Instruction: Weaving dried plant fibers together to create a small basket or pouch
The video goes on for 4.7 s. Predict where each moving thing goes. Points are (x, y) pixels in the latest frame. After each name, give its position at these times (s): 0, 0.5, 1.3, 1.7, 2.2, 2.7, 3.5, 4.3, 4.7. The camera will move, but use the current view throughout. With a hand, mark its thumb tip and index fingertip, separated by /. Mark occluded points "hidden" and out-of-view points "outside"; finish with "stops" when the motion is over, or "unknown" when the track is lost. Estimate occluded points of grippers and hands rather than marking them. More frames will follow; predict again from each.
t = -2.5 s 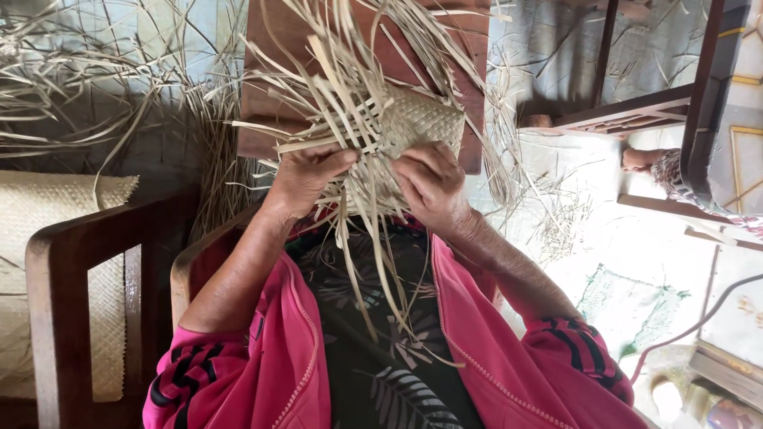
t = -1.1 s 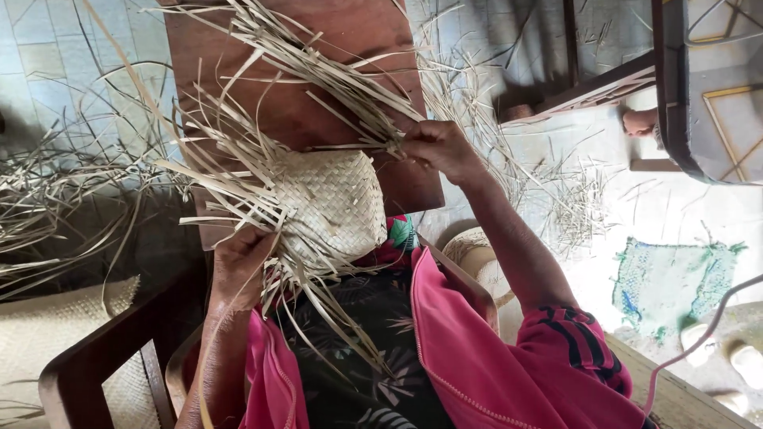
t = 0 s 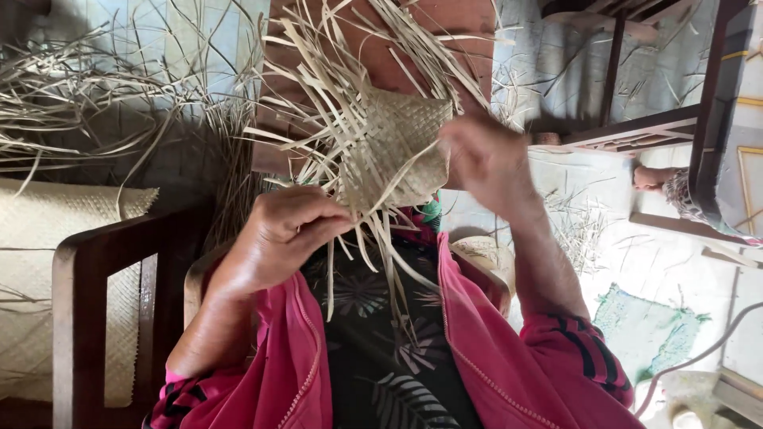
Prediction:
dried fiber strip: (399, 176) (387, 204) (324, 180) (280, 157) (277, 160) (311, 175) (385, 131) (357, 167) (351, 182)
left hand: (350, 222)/(355, 220) (385, 218)/(381, 202) (310, 161)/(296, 162) (238, 134)/(233, 144) (222, 137)/(216, 148) (227, 158)/(233, 170) (227, 171)/(230, 173) (336, 173)/(344, 173) (322, 160)/(328, 166)
right hand: (445, 133)/(442, 135) (392, 195)/(397, 190) (393, 169)/(363, 138) (368, 189)/(353, 191) (366, 191)/(364, 195) (385, 175)/(382, 177) (556, 92)/(545, 97) (381, 157)/(376, 167) (374, 187)/(364, 193)

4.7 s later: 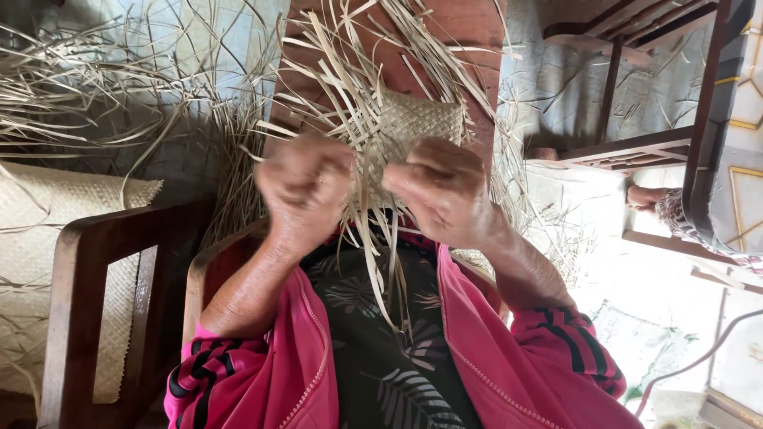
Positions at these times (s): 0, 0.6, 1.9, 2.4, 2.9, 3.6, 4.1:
partly woven straw pouch: (403, 137) (403, 137) (412, 150) (408, 153) (408, 154) (406, 157) (406, 166)
dried fiber strip: (370, 170) (343, 134) (370, 167) (371, 173) hidden hidden hidden
left hand: (343, 148)/(349, 153) (340, 133)/(335, 100) (367, 169)/(362, 169) (365, 180)/(365, 178) (368, 177)/(364, 183) (364, 177)/(369, 183) (372, 176)/(371, 167)
right hand: (392, 176)/(381, 182) (356, 136)/(351, 132) (384, 188)/(383, 188) (387, 193)/(381, 189) (373, 172)/(364, 175) (366, 171)/(379, 173) (382, 164)/(376, 174)

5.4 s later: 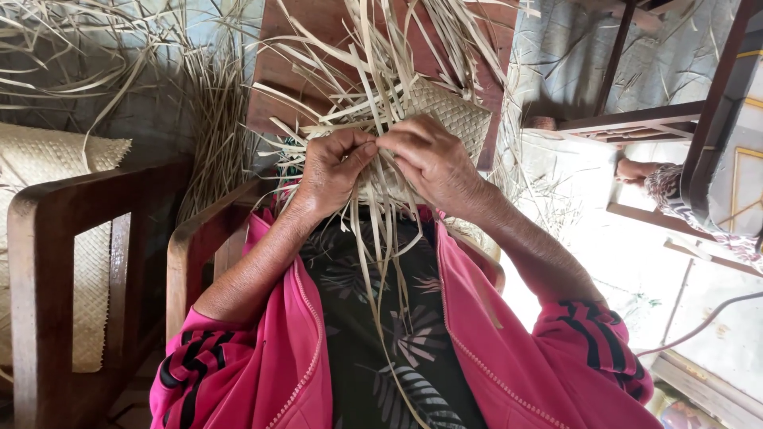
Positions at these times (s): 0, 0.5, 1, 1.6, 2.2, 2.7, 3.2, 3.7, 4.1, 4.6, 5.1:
partly woven straw pouch: (420, 133) (418, 135) (415, 137) (422, 137) (407, 120) (400, 133) (404, 140) (404, 144) (404, 137) (409, 136) (405, 145)
left hand: (377, 148)/(383, 147) (382, 157)/(380, 153) (379, 153)/(380, 155) (386, 152)/(389, 167) (384, 142)/(387, 145) (379, 143)/(379, 141) (389, 160)/(388, 157) (375, 145)/(375, 156) (376, 142)/(373, 165) (391, 158)/(391, 162) (390, 154)/(397, 148)
right hand: (394, 155)/(383, 143) (388, 139)/(369, 125) (404, 151)/(372, 122) (386, 170)/(387, 172) (388, 145)/(386, 144) (368, 119)/(371, 117) (382, 136)/(380, 135) (382, 141)/(385, 138) (385, 151)/(383, 154) (400, 158)/(388, 152) (385, 121)/(376, 123)

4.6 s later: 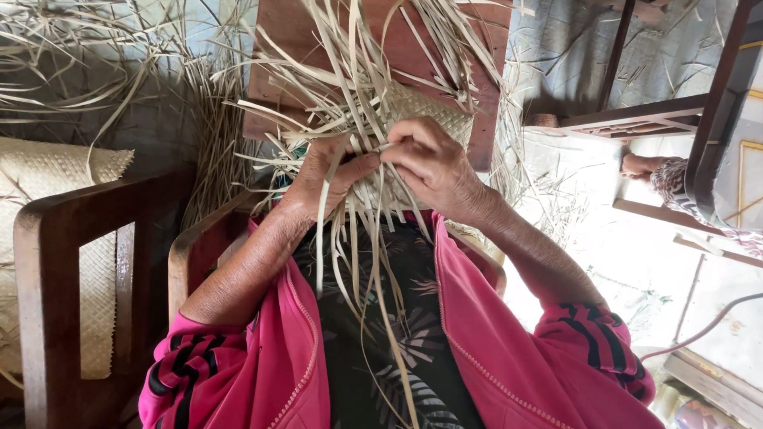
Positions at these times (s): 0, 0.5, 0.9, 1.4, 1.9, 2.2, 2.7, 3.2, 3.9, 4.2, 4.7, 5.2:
partly woven straw pouch: (403, 141) (399, 150) (400, 149) (401, 151) (409, 141) (409, 138) (403, 131) (406, 138) (405, 146) (401, 139) (426, 131) (416, 124)
left hand: (384, 163)/(384, 167) (383, 159)/(389, 153) (372, 140)/(356, 169) (385, 154)/(375, 178) (401, 148)/(376, 176) (400, 160)/(394, 160) (380, 151)/(377, 147) (384, 139)/(363, 150) (357, 145)/(350, 155) (343, 162)/(332, 168) (346, 141)/(347, 152) (345, 138)/(347, 144)
right hand: (395, 162)/(383, 157) (380, 125)/(370, 128) (391, 137)/(381, 137) (384, 161)/(387, 154) (390, 181)/(397, 190) (389, 178)/(387, 183) (389, 157)/(379, 139) (368, 192)/(364, 188) (390, 158)/(412, 115) (396, 156)/(417, 122) (514, 75)/(517, 67) (471, 61)/(466, 56)

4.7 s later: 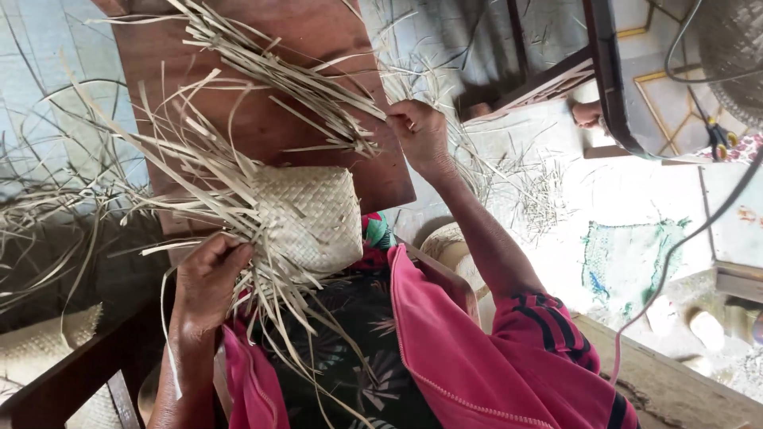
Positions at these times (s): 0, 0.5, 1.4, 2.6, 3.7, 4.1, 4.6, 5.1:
dried fiber strip: hidden hidden hidden (294, 101) (271, 142) (217, 285) (224, 301) (240, 277)
left hand: (248, 245)/(252, 254) (245, 243)/(249, 248) (243, 240)/(245, 245) (243, 239)/(245, 244) (202, 259)/(204, 254) (225, 298)/(201, 284) (190, 298)/(204, 290) (146, 280)/(155, 282)
right hand: (389, 117)/(386, 111) (357, 113)/(349, 111) (328, 102)/(332, 102) (318, 135)/(331, 133) (356, 144)/(353, 145) (221, 285)/(233, 290) (236, 306)/(236, 308) (322, 278)/(321, 272)

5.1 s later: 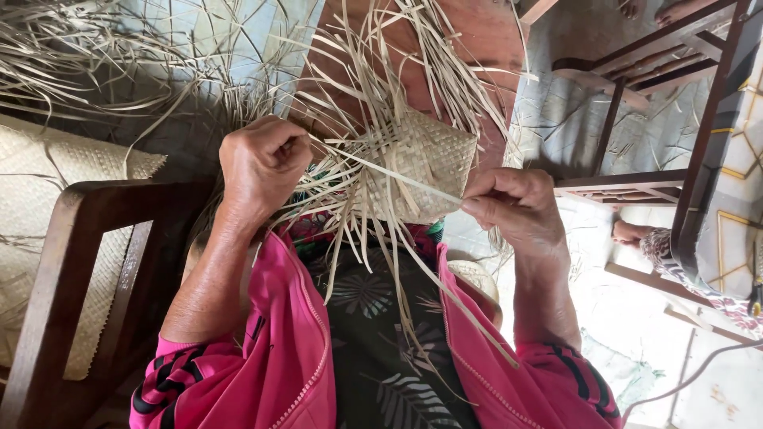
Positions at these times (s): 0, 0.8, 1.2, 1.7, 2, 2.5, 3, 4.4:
partly woven straw pouch: (414, 164) (414, 164) (414, 164) (414, 164) (416, 164) (411, 174) (411, 177) (416, 183)
dried fiber strip: (387, 173) (389, 141) (350, 162) (327, 124) (366, 140) (370, 171) (370, 178) (371, 194)
left hand: (301, 136)/(308, 141) (385, 167)/(389, 166) (348, 156)/(365, 161) (314, 134)/(317, 129) (354, 137)/(359, 142) (372, 172)/(367, 168) (369, 177)/(365, 178) (382, 195)/(380, 201)
right hand: (462, 206)/(463, 200) (387, 131)/(392, 150) (398, 168)/(401, 164) (484, 203)/(490, 232) (447, 131)/(465, 105) (450, 170)/(458, 144) (448, 170)/(456, 145) (401, 208)/(414, 190)

